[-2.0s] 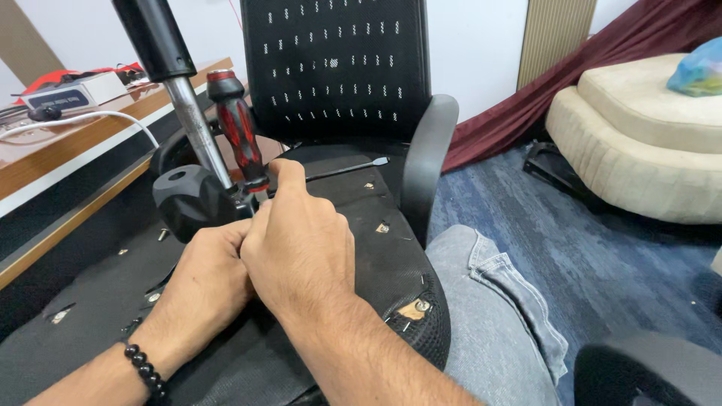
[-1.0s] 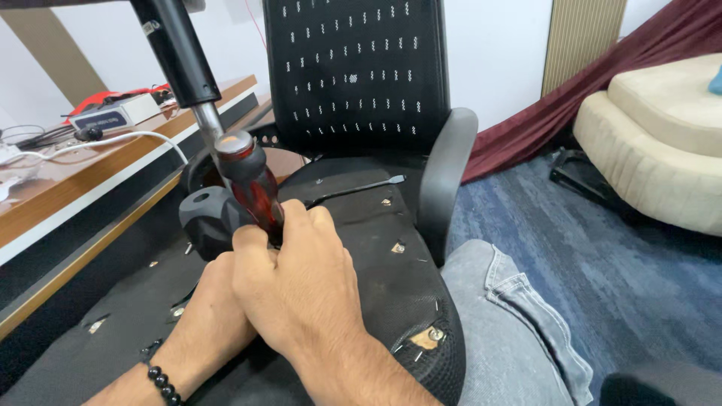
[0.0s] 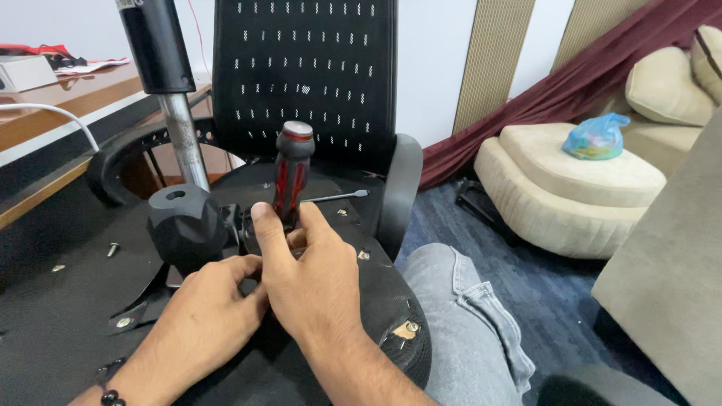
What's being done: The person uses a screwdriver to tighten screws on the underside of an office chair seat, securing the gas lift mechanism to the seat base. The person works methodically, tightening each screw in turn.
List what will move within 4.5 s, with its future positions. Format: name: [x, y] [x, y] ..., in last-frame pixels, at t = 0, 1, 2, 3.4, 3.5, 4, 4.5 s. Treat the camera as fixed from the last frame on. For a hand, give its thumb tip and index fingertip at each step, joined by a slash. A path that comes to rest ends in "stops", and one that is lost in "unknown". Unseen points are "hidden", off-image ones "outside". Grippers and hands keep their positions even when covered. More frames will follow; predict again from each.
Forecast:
red and black screwdriver: [290, 192] [279, 198] [313, 228] [278, 190] [272, 183] [281, 194] [281, 208]
left hand: [268, 288]/[264, 282] [267, 285]/[267, 286] [271, 287]/[279, 278] [258, 285]/[261, 286] [254, 287]/[264, 299] [255, 291]/[262, 289] [256, 290]/[259, 303]
right hand: [259, 210]/[273, 234] [248, 218]/[266, 238] [270, 231]/[281, 255] [253, 215]/[266, 256] [253, 213]/[265, 250] [257, 220]/[267, 256] [255, 223]/[264, 254]

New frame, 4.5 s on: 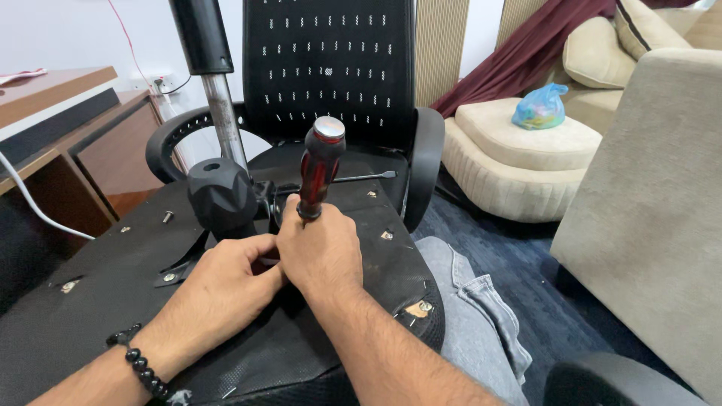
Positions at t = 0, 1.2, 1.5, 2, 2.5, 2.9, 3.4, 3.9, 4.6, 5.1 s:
red and black screwdriver: [316, 184] [303, 182] [332, 179] [292, 162] [275, 136] [274, 138] [293, 144] [307, 154] [246, 158] [305, 159]
left hand: [293, 261]/[294, 275] [285, 269]/[284, 262] [286, 253]/[279, 250] [287, 250]/[285, 267] [293, 248]/[287, 255] [286, 248]/[283, 260] [283, 250]/[285, 255] [284, 253]/[289, 259] [277, 250]/[284, 264] [288, 247]/[288, 260]
right hand: [293, 197]/[297, 229] [285, 215]/[294, 240] [284, 177]/[310, 180] [255, 146]/[277, 155] [243, 112]/[275, 129] [252, 102]/[264, 128] [279, 148]/[282, 170] [285, 180]/[297, 180] [268, 212]/[269, 214] [283, 212]/[297, 223]

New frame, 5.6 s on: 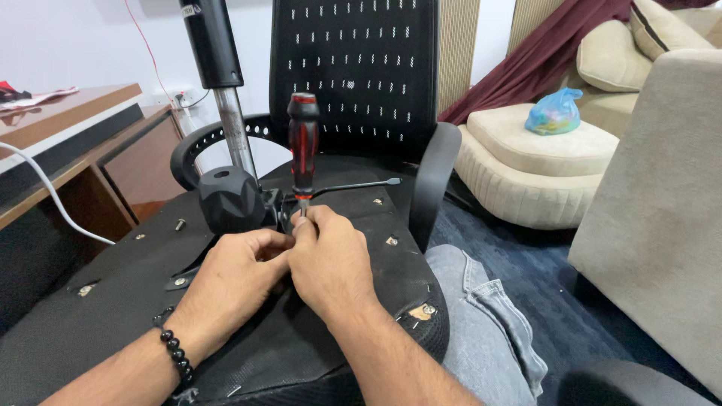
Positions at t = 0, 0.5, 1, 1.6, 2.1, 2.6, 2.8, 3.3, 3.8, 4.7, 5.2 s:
red and black screwdriver: [302, 164] [296, 161] [303, 166] [287, 163] [297, 161] [311, 164] [329, 168] [321, 162] [311, 160] [285, 158] [317, 164]
left hand: [297, 251]/[297, 255] [300, 248]/[303, 251] [295, 256]/[293, 260] [292, 244]/[292, 224] [294, 249]/[300, 259] [295, 252]/[298, 249] [300, 248]/[295, 256] [306, 247]/[306, 255] [300, 247]/[307, 253] [298, 256]/[302, 262] [300, 255]/[299, 262]
right hand: [300, 220]/[297, 220] [304, 218]/[297, 222] [303, 219]/[299, 225] [291, 219]/[292, 227] [295, 216]/[298, 228] [285, 213]/[321, 199] [297, 198]/[333, 193] [309, 189]/[318, 188] [304, 187]/[326, 193] [290, 183]/[295, 182] [284, 177]/[304, 202]

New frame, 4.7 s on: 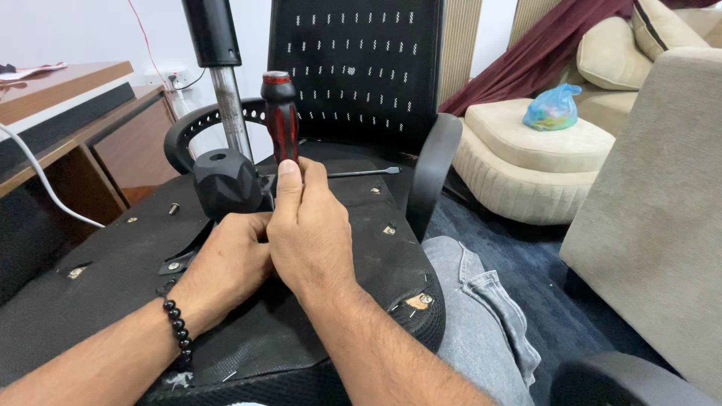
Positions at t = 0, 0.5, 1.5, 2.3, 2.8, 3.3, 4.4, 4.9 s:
red and black screwdriver: [284, 141] [316, 149] [298, 166] [257, 158] [306, 157] [285, 148] [277, 157] [256, 141]
left hand: [295, 243]/[298, 249] [296, 242]/[295, 249] [286, 252]/[279, 263] [290, 246]/[289, 262] [291, 244]/[281, 252] [288, 241]/[281, 250] [286, 237]/[290, 233] [283, 239]/[283, 242]
right hand: [289, 167]/[293, 167] [282, 161]/[302, 188] [263, 185]/[282, 193] [248, 190]/[267, 190] [289, 177]/[295, 167] [271, 176]/[295, 176] [295, 177]/[289, 172] [278, 171]/[298, 150]

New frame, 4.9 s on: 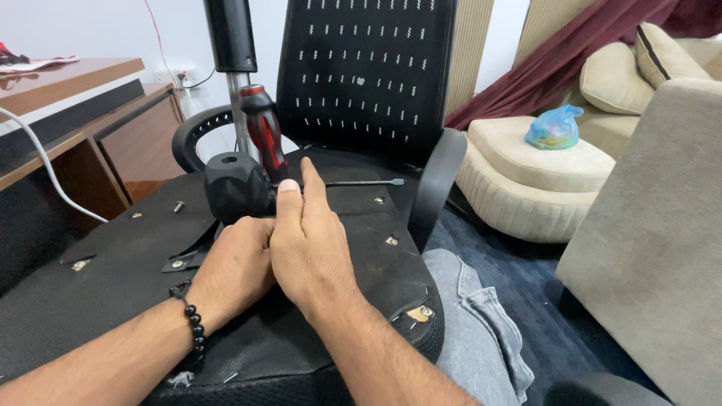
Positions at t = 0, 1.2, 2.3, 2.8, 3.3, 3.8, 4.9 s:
red and black screwdriver: [270, 150] [321, 153] [312, 161] [330, 157] [347, 163] [335, 164] [289, 164]
left hand: [290, 245]/[289, 249] [295, 247]/[297, 243] [304, 237]/[299, 247] [303, 236]/[303, 249] [305, 236]/[302, 252] [303, 243]/[305, 235] [299, 251]/[297, 240]
right hand: [291, 180]/[309, 159] [308, 176]/[312, 179] [292, 192]/[322, 187] [316, 182]/[318, 173] [318, 182]/[338, 187] [301, 186]/[331, 195] [288, 209]/[299, 216]

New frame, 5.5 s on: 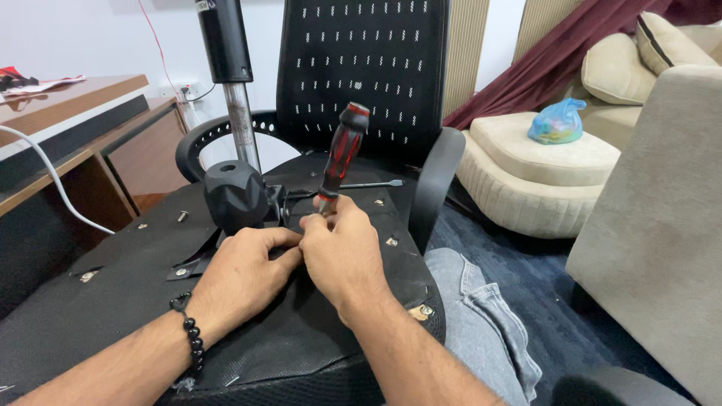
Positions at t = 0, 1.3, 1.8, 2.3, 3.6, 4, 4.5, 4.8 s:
red and black screwdriver: [337, 168] [336, 167] [344, 197] [322, 228] [319, 242] [328, 247] [371, 232] [344, 222]
left hand: [305, 250]/[303, 250] [299, 255]/[302, 250] [313, 258]/[303, 255] [307, 234]/[303, 252] [288, 237]/[290, 241] [283, 238]/[284, 240] [203, 201]/[198, 227] [251, 225]/[236, 225]
right hand: [312, 219]/[319, 207] [288, 201]/[319, 217] [316, 195]/[325, 218] [296, 237]/[319, 229] [306, 244]/[324, 231] [308, 244]/[332, 238] [385, 208]/[369, 237] [357, 204]/[346, 219]

